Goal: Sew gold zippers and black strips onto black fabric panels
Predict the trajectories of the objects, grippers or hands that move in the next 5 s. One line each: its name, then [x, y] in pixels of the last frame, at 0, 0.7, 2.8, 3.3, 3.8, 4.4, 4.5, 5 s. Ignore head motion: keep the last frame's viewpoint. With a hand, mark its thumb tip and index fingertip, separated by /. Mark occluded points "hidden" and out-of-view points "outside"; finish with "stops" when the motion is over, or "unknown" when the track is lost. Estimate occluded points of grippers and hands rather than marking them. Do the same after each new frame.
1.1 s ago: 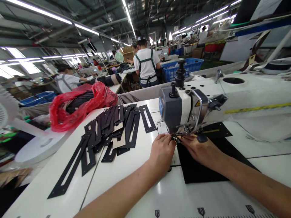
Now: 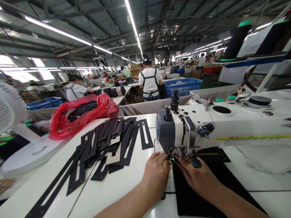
black fabric panel with gold zipper and sewn strip: [209, 182] outside hidden hidden hidden hidden hidden hidden
left hand: [170, 163]/[171, 166] outside/[181, 200] unknown
right hand: [180, 163]/[175, 160] outside/[209, 217] outside outside unknown

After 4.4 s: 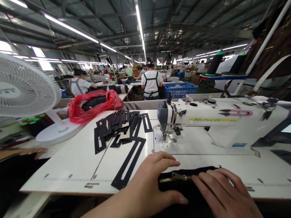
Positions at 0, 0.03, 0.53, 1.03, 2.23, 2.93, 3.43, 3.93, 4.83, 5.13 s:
black fabric panel with gold zipper: [189, 185] [188, 187] [192, 203] [198, 168] [190, 168] [187, 171] [187, 167] [186, 166] [187, 166] [186, 164]
black slotted strip: [130, 162] [130, 162] [130, 162] [130, 162] [130, 162] [152, 176] [152, 176] [151, 177] [171, 171] [168, 167]
left hand: [186, 198]/[181, 167] [188, 203]/[183, 169] [182, 184]/[180, 182] [169, 159]/[170, 161] [178, 197]/[175, 179] outside/[143, 169] [145, 189]/[152, 171] [141, 179]/[149, 171] [164, 157]/[168, 153] [160, 154]/[165, 148]
right hand: [212, 193]/[194, 181] [212, 191]/[194, 181] [217, 194]/[202, 189] [197, 211]/[181, 195] [175, 160]/[170, 149] [175, 156]/[170, 148] [176, 157]/[170, 149] [176, 156]/[170, 149] [176, 162]/[167, 152] [175, 160]/[167, 151]

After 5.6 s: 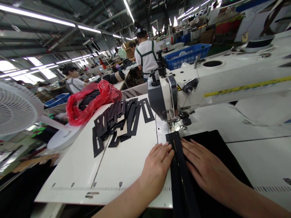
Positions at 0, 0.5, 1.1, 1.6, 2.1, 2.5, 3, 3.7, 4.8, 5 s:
black fabric panel with gold zipper: [209, 173] [207, 171] [210, 174] [210, 176] [207, 169] [210, 165] [204, 149] [201, 148] [205, 155] [205, 155]
black slotted strip: [181, 176] [180, 174] [182, 176] [182, 176] [182, 172] [182, 169] [181, 154] [179, 154] [181, 159] [179, 157]
left hand: [170, 158]/[176, 151] [172, 159]/[175, 150] [170, 158]/[175, 151] [169, 156]/[177, 150] [171, 156]/[177, 147] [173, 154]/[178, 146] [174, 138]/[177, 136] [173, 138]/[176, 135] [171, 140]/[177, 132] [170, 141]/[177, 133]
right hand: [189, 159]/[175, 145] [186, 160]/[172, 146] [185, 161]/[172, 146] [189, 160]/[175, 147] [189, 161]/[173, 148] [189, 160]/[173, 146] [187, 144]/[174, 133] [187, 144]/[175, 132] [183, 144]/[170, 130] [183, 145]/[172, 130]

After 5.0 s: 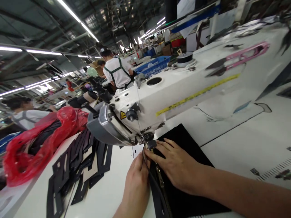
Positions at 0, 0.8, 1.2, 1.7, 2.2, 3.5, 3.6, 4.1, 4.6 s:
black fabric panel with gold zipper: [184, 170] [183, 170] [181, 168] [180, 173] [181, 167] [175, 148] [174, 148] stops
black slotted strip: [159, 185] [161, 183] [161, 181] [162, 186] [163, 182] [158, 158] stops
left hand: [148, 165]/[153, 151] [148, 163]/[156, 153] [151, 160]/[154, 153] [148, 160]/[152, 154] [149, 156]/[153, 152] [148, 162]/[151, 154] [148, 164]/[151, 153] [152, 164]/[154, 157] [149, 168]/[153, 157]
right hand: [161, 165]/[146, 151] [160, 163]/[147, 154] [163, 163]/[147, 156] [162, 162]/[149, 156] [161, 158]/[147, 151] [160, 161]/[153, 151] [158, 159]/[154, 154] [159, 143]/[158, 146] [158, 141]/[159, 139]

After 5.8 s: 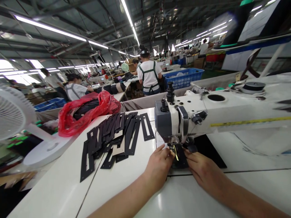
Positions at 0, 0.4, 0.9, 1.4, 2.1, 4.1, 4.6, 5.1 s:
black fabric panel with gold zipper: [201, 151] [199, 150] [197, 145] [197, 143] [197, 143] [206, 168] [208, 179] [209, 189]
black slotted strip: [178, 153] [177, 153] [177, 148] [177, 148] [176, 148] [208, 171] [204, 160] [199, 157]
left hand: [173, 158]/[175, 157] [174, 162]/[176, 160] [171, 155]/[173, 153] [171, 156]/[175, 153] [171, 154]/[173, 154] [170, 205]/[180, 204] [218, 208]/[221, 186] [170, 160]/[172, 155]
right hand: [190, 163]/[179, 160] [191, 163]/[181, 162] [186, 152]/[178, 152] [185, 150]/[179, 150] [185, 149]/[180, 150] unknown

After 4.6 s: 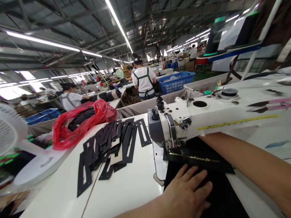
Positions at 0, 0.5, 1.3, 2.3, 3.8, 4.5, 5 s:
black fabric panel with gold zipper: [202, 179] [203, 188] [201, 178] [203, 175] [190, 187] [195, 190] [207, 192]
black slotted strip: [198, 160] [193, 158] [195, 151] [193, 146] [178, 194] [188, 166] [180, 191]
left hand: [212, 206]/[214, 184] [167, 164]/[168, 159] [169, 161]/[169, 160] [169, 158]/[169, 158] [164, 180]/[168, 171] [172, 166]/[180, 163] [168, 185]/[176, 181]

